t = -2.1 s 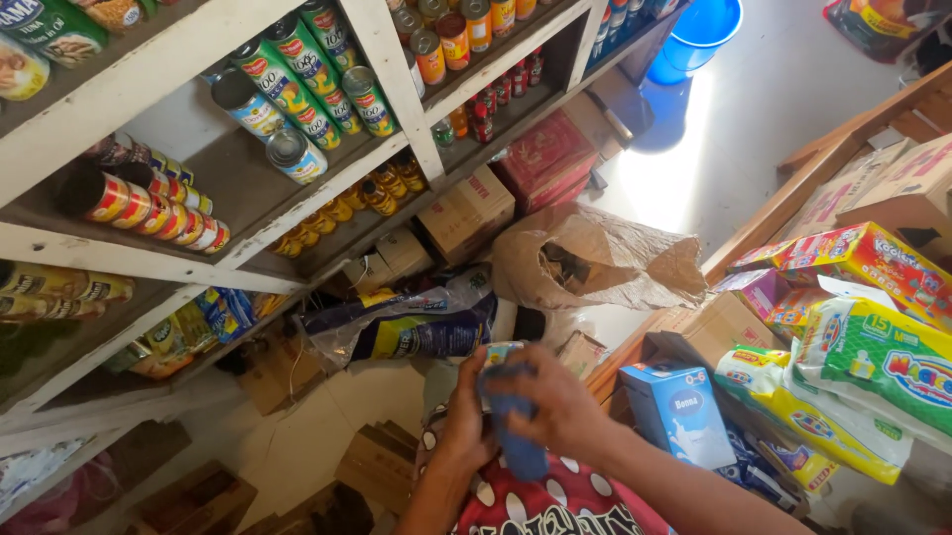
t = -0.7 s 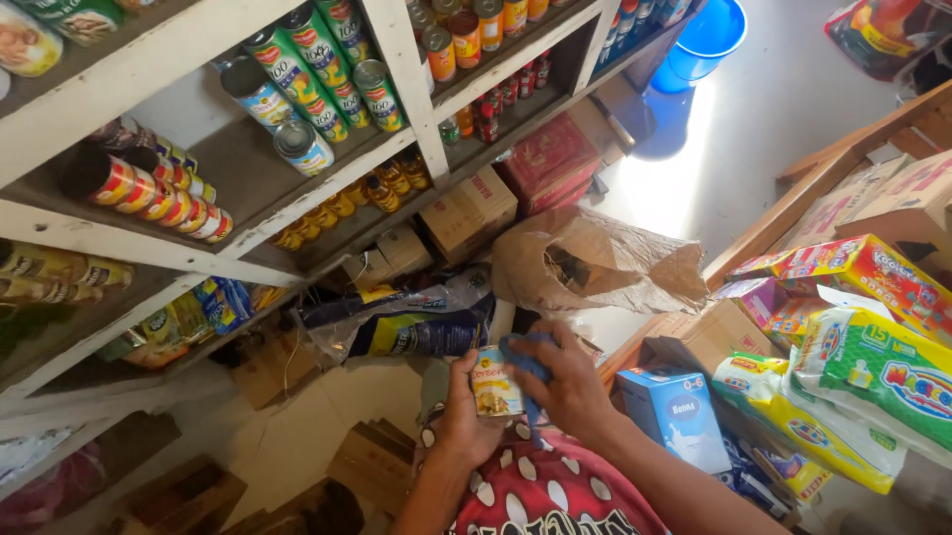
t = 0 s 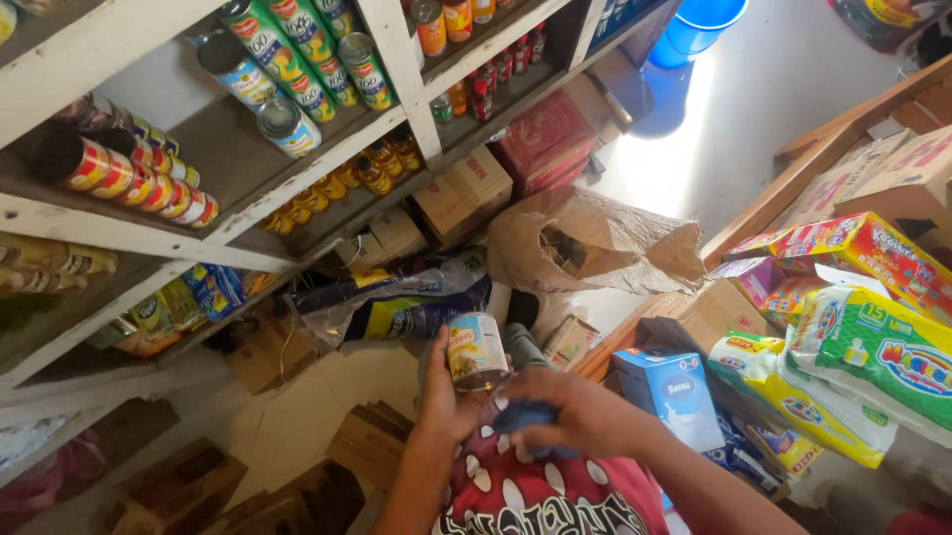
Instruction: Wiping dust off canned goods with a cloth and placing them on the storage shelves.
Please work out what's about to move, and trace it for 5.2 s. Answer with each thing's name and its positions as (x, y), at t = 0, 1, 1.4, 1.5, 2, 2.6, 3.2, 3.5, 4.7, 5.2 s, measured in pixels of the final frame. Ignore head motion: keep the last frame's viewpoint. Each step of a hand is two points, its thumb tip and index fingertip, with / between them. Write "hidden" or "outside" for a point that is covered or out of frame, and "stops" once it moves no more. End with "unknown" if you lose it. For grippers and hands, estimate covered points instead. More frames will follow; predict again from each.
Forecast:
light blue Doreen milk can: (476, 351) (500, 375) (502, 376) (499, 371) (509, 368) (514, 378) (499, 370) (529, 384) (517, 368) (521, 369)
blue cloth: (530, 425) (526, 351) (520, 353) (513, 363) (555, 325) (534, 352) (511, 403) (559, 315) (553, 362) (552, 373)
left hand: (444, 334)/(482, 336) (478, 350)/(502, 348) (479, 351)/(505, 350) (476, 348)/(500, 350) (489, 356)/(513, 347) (492, 353)/(518, 346) (483, 356)/(512, 365) (501, 359)/(526, 352) (538, 399)/(511, 336) (535, 403)/(520, 339)
right hand: (518, 435)/(507, 398) (511, 361)/(512, 340) (506, 359)/(512, 345) (497, 386)/(502, 372) (549, 312)/(559, 276) (517, 360)/(520, 342) (493, 414)/(497, 396) (544, 311)/(550, 296) (552, 373)/(546, 349) (558, 393)/(553, 374)

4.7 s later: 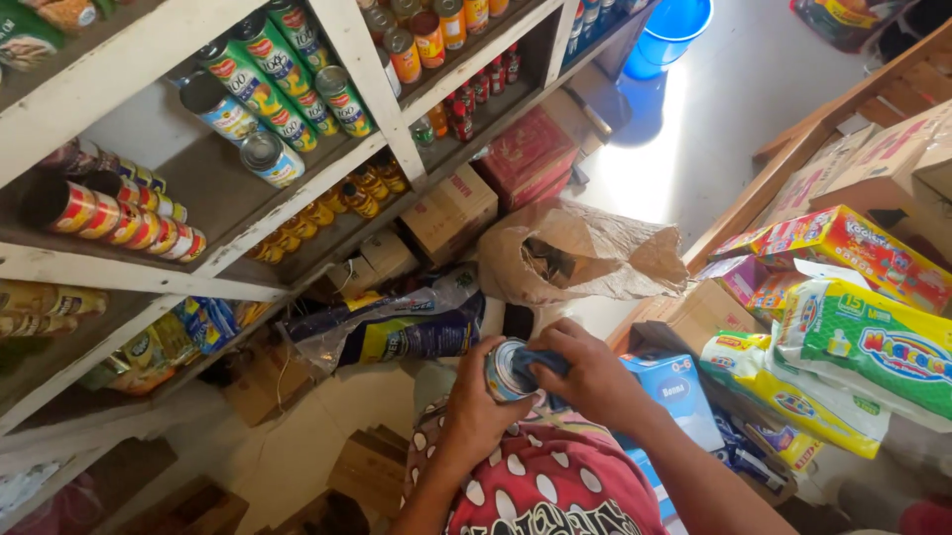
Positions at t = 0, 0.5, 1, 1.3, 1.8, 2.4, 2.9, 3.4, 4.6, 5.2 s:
light blue Doreen milk can: (509, 372) (512, 372) (510, 373) (514, 372) (516, 376) (522, 383) (518, 382) (522, 388) (515, 379) (472, 345)
blue cloth: (543, 364) (543, 375) (544, 369) (546, 359) (526, 358) (540, 368) (548, 388) (555, 397) (554, 373) (529, 382)
left hand: (531, 401)/(501, 340) (528, 406)/(509, 343) (527, 403)/(503, 343) (531, 399)/(506, 342) (531, 405)/(509, 345) (534, 413)/(518, 349) (530, 413)/(518, 352) (535, 419)/(523, 357) (532, 411)/(508, 349) (450, 337)/(468, 328)
right hand: (543, 374)/(535, 351) (550, 394)/(543, 376) (543, 381)/(541, 357) (546, 375)/(542, 344) (530, 368)/(520, 341) (544, 380)/(539, 353) (556, 405)/(557, 386) (553, 408)/(555, 394) (555, 387)/(550, 368) (530, 384)/(527, 365)

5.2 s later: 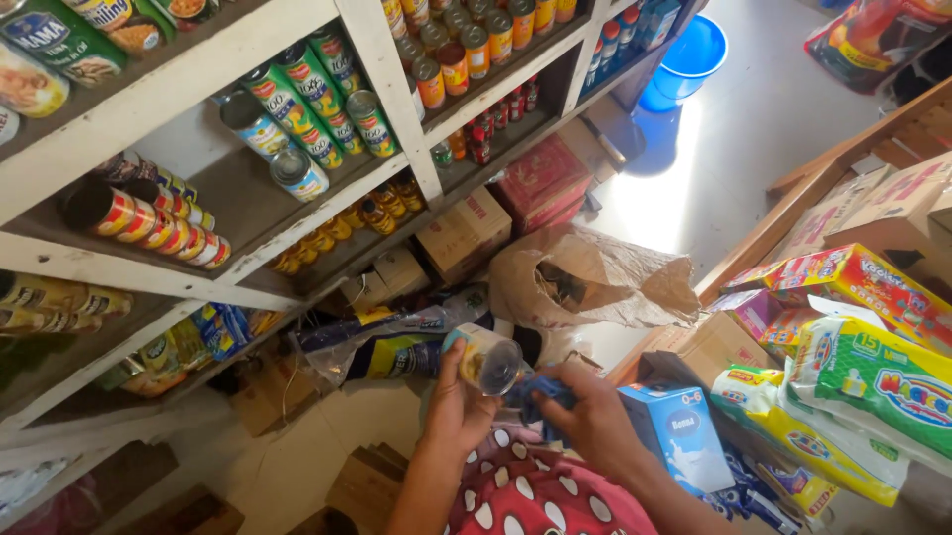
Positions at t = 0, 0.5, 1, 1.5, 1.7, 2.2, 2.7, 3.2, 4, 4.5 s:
light blue Doreen milk can: (482, 358) (484, 358) (487, 364) (485, 364) (485, 361) (485, 367) (501, 359) (478, 370) (480, 379) (475, 376)
blue cloth: (538, 397) (519, 401) (526, 368) (532, 367) (534, 368) (532, 372) (536, 376) (576, 332) (549, 319) (566, 329)
left hand: (461, 348)/(479, 341) (467, 349)/(487, 351) (470, 350)/(493, 346) (469, 351)/(488, 351) (471, 351)/(486, 353) (476, 351)/(482, 363) (487, 340)/(505, 348) (456, 355)/(481, 350) (460, 361)/(485, 357) (449, 363)/(473, 355)
right hand: (539, 399)/(537, 380) (519, 416)/(512, 392) (518, 377)/(525, 353) (527, 364)/(527, 342) (530, 374)/(529, 353) (525, 376)/(521, 365) (522, 385)/(519, 375) (521, 382)/(526, 373) (510, 385)/(508, 372) (517, 383)/(517, 369)

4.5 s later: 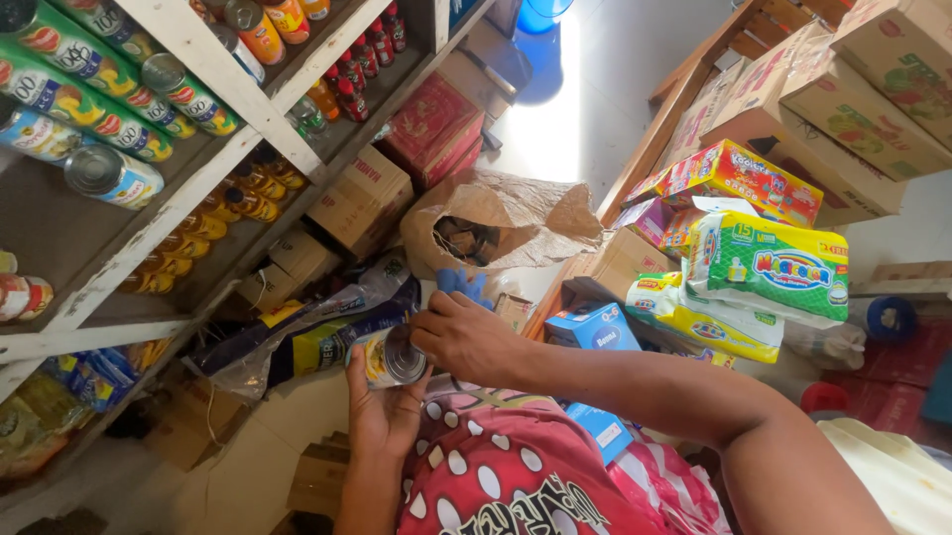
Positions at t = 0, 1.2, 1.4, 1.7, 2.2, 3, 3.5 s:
light blue Doreen milk can: (390, 357) (381, 350) (380, 350) (386, 343) (245, 290) (96, 172) (98, 171)
blue cloth: (464, 287) (428, 350) (433, 352) (442, 323) (490, 371) (507, 365) (509, 364)
left hand: (357, 351)/(384, 335) (365, 339)/(384, 336) (358, 338)/(378, 335) (376, 344)/(382, 333) (264, 295)/(194, 275) (124, 181)/(41, 159) (127, 197)/(68, 175)
right hand: (425, 354)/(422, 340) (416, 344)/(419, 331) (424, 359)/(420, 345) (440, 345)/(432, 334) (477, 364)/(481, 359) (499, 358)/(502, 353) (500, 353)/(506, 351)

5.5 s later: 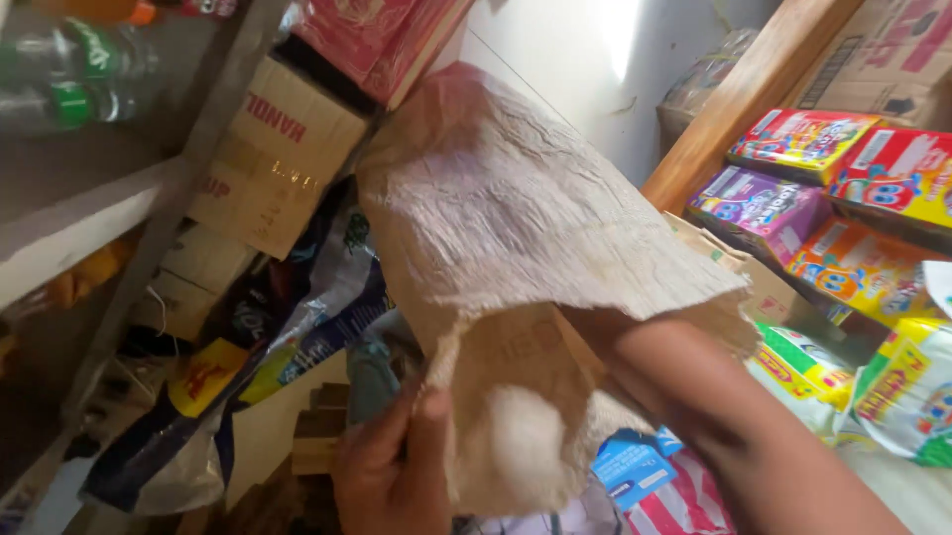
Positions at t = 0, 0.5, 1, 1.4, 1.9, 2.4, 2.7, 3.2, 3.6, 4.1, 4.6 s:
blue cloth: hidden hidden hidden (586, 501) (589, 514) (527, 471) (527, 450) (584, 510) (500, 436) (574, 439) (574, 444)
light blue Doreen milk can: hidden hidden hidden (536, 452) (505, 462) (506, 467) (507, 470) (496, 433) (482, 433) (464, 433) (479, 451)
brown woven sack: (535, 260) (544, 291) (553, 322) (583, 332) stops
right hand: (528, 341)/(508, 329) (508, 339)/(488, 318) (508, 372)/(486, 334) (567, 472)/(525, 412) (620, 458)/(569, 438) (519, 482)/(519, 431) (539, 454)/(547, 396) outside/(584, 477) (515, 447)/(514, 378) (619, 429)/(584, 410) (645, 405)/(560, 394)

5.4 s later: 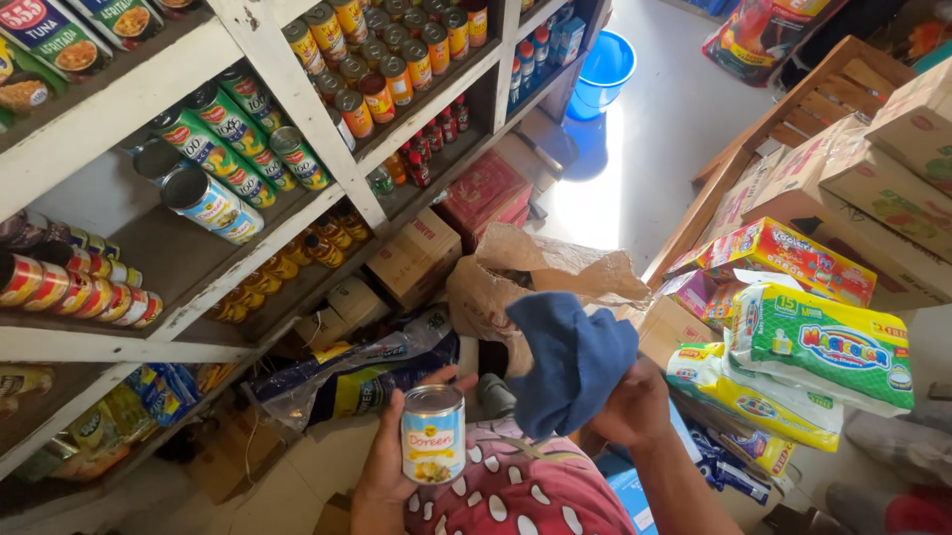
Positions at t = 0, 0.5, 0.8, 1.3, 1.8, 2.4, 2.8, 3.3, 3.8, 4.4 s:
blue cloth: (568, 361) (530, 387) (506, 405) (517, 409) (576, 399) (573, 397) (551, 387) (526, 390) (562, 401) (533, 411)
light blue Doreen milk can: (433, 434) (447, 437) (464, 451) (443, 443) (446, 366) (464, 422) (413, 403) (409, 384) (444, 411) (463, 433)
left hand: (397, 390)/(453, 368) (412, 385)/(479, 383) (456, 417)/(500, 407) (446, 406)/(474, 395) (418, 315)/(474, 336) (438, 368)/(488, 382) (380, 352)/(442, 357) (373, 343)/(430, 355) (417, 357)/(478, 368) (436, 372)/(509, 390)
right hand: (628, 354)/(584, 337) (565, 372)/(552, 347) (555, 383)/(541, 337) (533, 399)/(537, 392) (543, 433)/(553, 437) (526, 419)/(531, 416) (621, 346)/(575, 344) (578, 407)/(579, 408) (592, 385)/(571, 365) (554, 390)/(545, 387)

